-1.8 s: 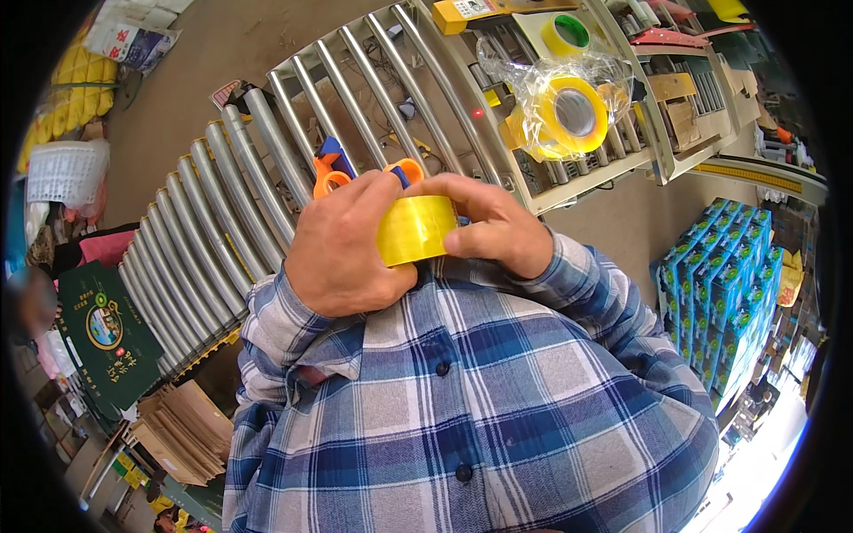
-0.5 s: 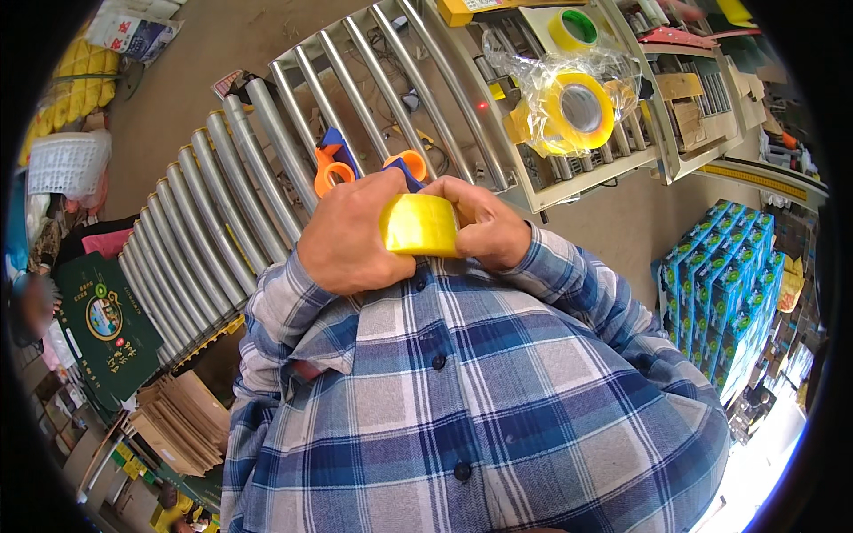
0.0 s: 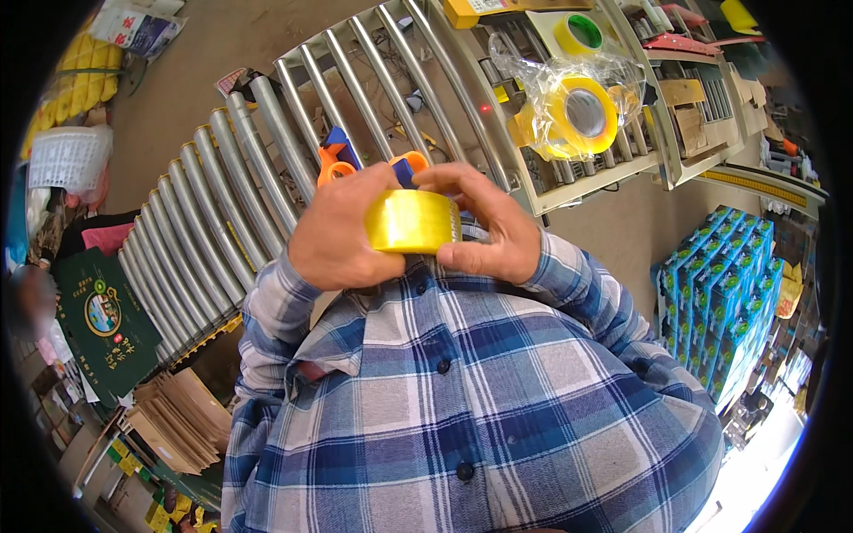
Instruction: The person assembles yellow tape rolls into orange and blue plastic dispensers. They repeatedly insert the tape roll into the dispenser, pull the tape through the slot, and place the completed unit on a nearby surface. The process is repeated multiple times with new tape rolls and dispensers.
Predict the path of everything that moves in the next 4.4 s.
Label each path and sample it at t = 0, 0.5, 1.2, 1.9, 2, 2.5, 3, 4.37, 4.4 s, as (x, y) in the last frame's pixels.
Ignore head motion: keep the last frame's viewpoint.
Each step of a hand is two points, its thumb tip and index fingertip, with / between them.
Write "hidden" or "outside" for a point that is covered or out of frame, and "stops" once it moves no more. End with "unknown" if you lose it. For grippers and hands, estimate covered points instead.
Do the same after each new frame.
yellow tape roll: (413, 221) (419, 220) (426, 218) (423, 217) (424, 222) (422, 204) (423, 225) (431, 231) (431, 232)
left hand: (400, 254)/(393, 203) (415, 247)/(400, 200) (418, 243)/(404, 198) (417, 247)/(403, 199) (414, 251)/(401, 203) (413, 240)/(407, 185) (408, 258)/(404, 204) (414, 258)/(409, 209) (414, 259)/(409, 209)
right hand: (443, 259)/(424, 181) (435, 198)/(413, 184) (433, 189)/(418, 186) (443, 227)/(419, 179) (447, 241)/(416, 184) (427, 204)/(410, 161) (436, 223)/(409, 188) (445, 200)/(423, 188) (451, 199)/(426, 187)

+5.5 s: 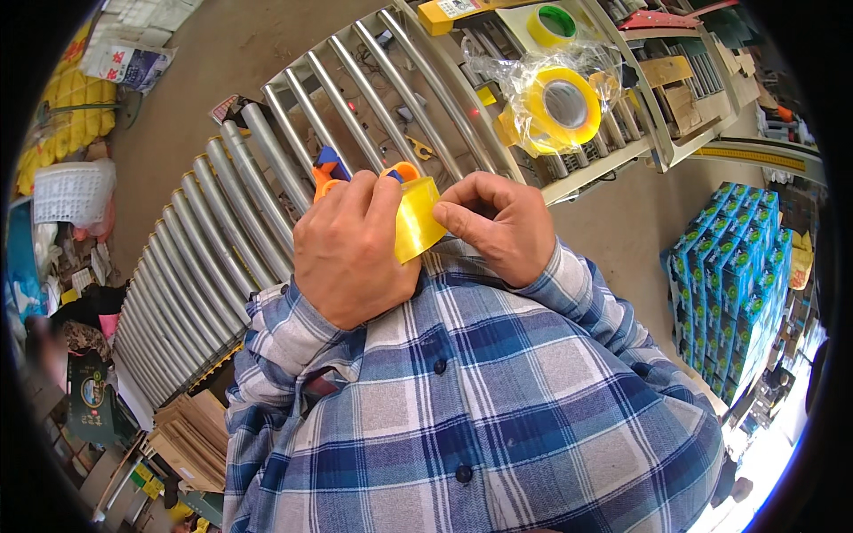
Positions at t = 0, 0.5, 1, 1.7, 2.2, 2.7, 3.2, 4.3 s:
yellow tape roll: (413, 220) (412, 218) (411, 222) (412, 220) (400, 222) (396, 243) (412, 253) (483, 193)
orange and blue tape dispenser: (400, 173) (400, 173) (400, 173) (400, 173) (400, 173) (400, 173) (400, 173) (355, 197)
left hand: (407, 232)/(395, 192) (403, 238)/(384, 201) (406, 236)/(390, 202) (405, 239)/(388, 200) (390, 251)/(369, 207) (391, 264)/(372, 228) (423, 282)/(397, 246) (335, 209)/(358, 206)
right hand: (441, 213)/(446, 206) (443, 192)/(447, 198) (434, 205)/(446, 200) (442, 204)/(458, 197) (470, 181)/(481, 178) (475, 181)/(480, 187) (445, 241)/(451, 237) (538, 193)/(545, 193)

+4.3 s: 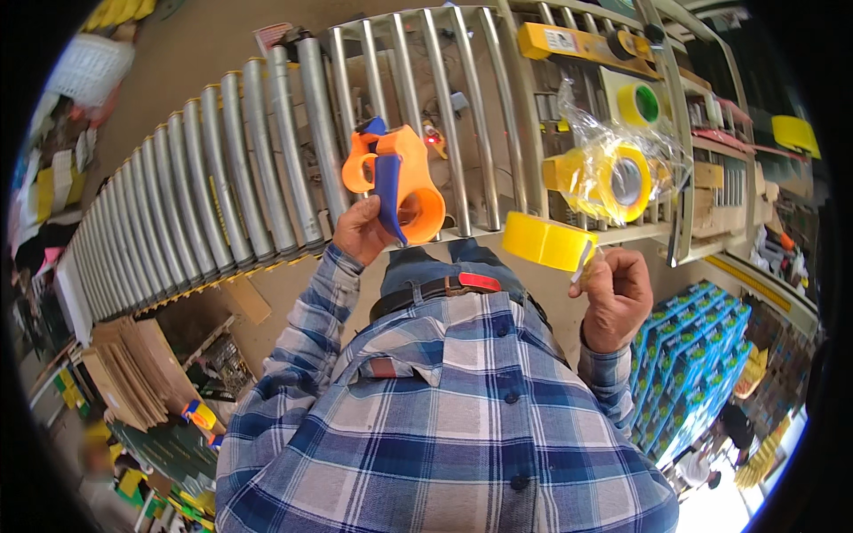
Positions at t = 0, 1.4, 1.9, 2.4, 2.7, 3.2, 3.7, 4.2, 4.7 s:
yellow tape roll: (548, 241) (519, 253) (379, 240) (321, 269) (329, 253) (294, 222) (308, 211) (307, 209) (297, 233)
orange and blue tape dispenser: (407, 187) (296, 199) (311, 201) (294, 197) (272, 217) (272, 217) (272, 217) (283, 213) (263, 227)
left hand: (375, 188)/(399, 194) (317, 212)/(305, 213) (310, 212)/(303, 213) (304, 206)/(288, 209) (349, 282)/(317, 241) (304, 244)/(300, 238) (313, 229)/(322, 233) (320, 215)/(301, 229) (295, 235)/(283, 233)
right hand: (596, 263)/(601, 265) (554, 252)/(562, 253) (436, 250)/(445, 247) (354, 269)/(359, 261) (332, 268)/(338, 262) (243, 205)/(256, 199) (258, 208)/(263, 194) (273, 192)/(276, 181) (282, 174)/(284, 164)

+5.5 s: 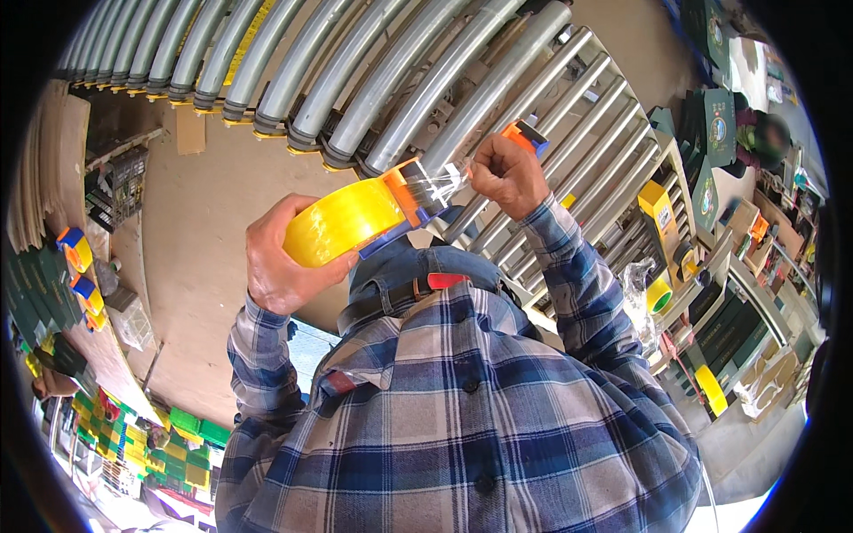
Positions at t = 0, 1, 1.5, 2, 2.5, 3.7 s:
yellow tape roll: (344, 223) (399, 265) (368, 227) (384, 107) (378, 110) (483, 203)
orange and blue tape dispenser: (397, 208) (482, 304) (422, 243) (415, 109) (404, 111) (512, 222)
left hand: (353, 256)/(326, 210) (389, 304)/(377, 239) (382, 227)/(360, 198) (366, 88)/(376, 82) (376, 110)/(355, 73) (483, 205)/(463, 167)
right hand: (476, 176)/(482, 171) (446, 239)/(425, 232) (489, 262)/(487, 269) (494, 278)/(492, 285) (476, 286)/(475, 294) (595, 343)/(592, 345)

